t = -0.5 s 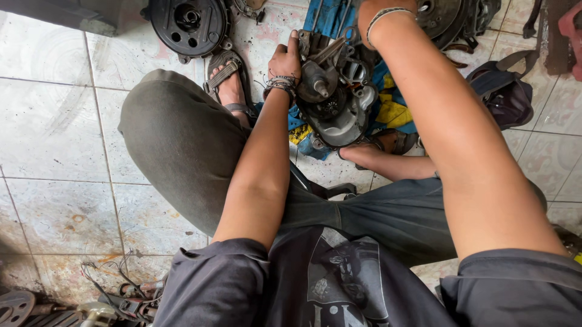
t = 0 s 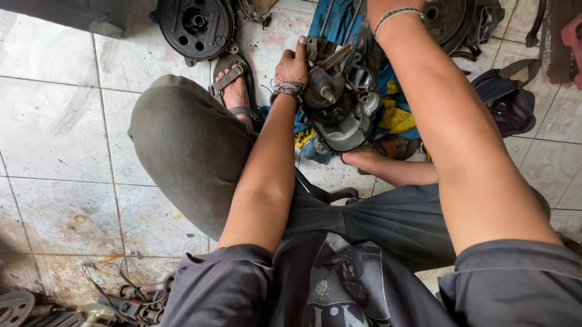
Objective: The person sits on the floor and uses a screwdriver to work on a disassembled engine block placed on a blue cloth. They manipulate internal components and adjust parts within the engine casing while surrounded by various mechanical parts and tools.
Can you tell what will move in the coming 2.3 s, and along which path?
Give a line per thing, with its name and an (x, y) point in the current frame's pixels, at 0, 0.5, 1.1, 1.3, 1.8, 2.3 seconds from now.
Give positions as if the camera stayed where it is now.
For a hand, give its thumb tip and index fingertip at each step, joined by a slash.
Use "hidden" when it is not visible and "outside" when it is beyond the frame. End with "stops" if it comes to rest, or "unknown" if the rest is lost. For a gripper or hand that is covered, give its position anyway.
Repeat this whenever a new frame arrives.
metal screwdriver: hidden hidden (374, 18) (373, 25) (377, 43) (374, 46)
left hand: (304, 44)/(302, 43) (303, 35)/(301, 57) (307, 44)/(303, 35) (304, 35)/(302, 55) (304, 36)/(302, 55) (306, 42)/(305, 49)
right hand: (390, 22)/(387, 28) (378, 15)/(375, 17) (398, 10)/(395, 13) (395, 12)/(394, 15) (404, 36)/(404, 46) (398, 41)/(394, 46)

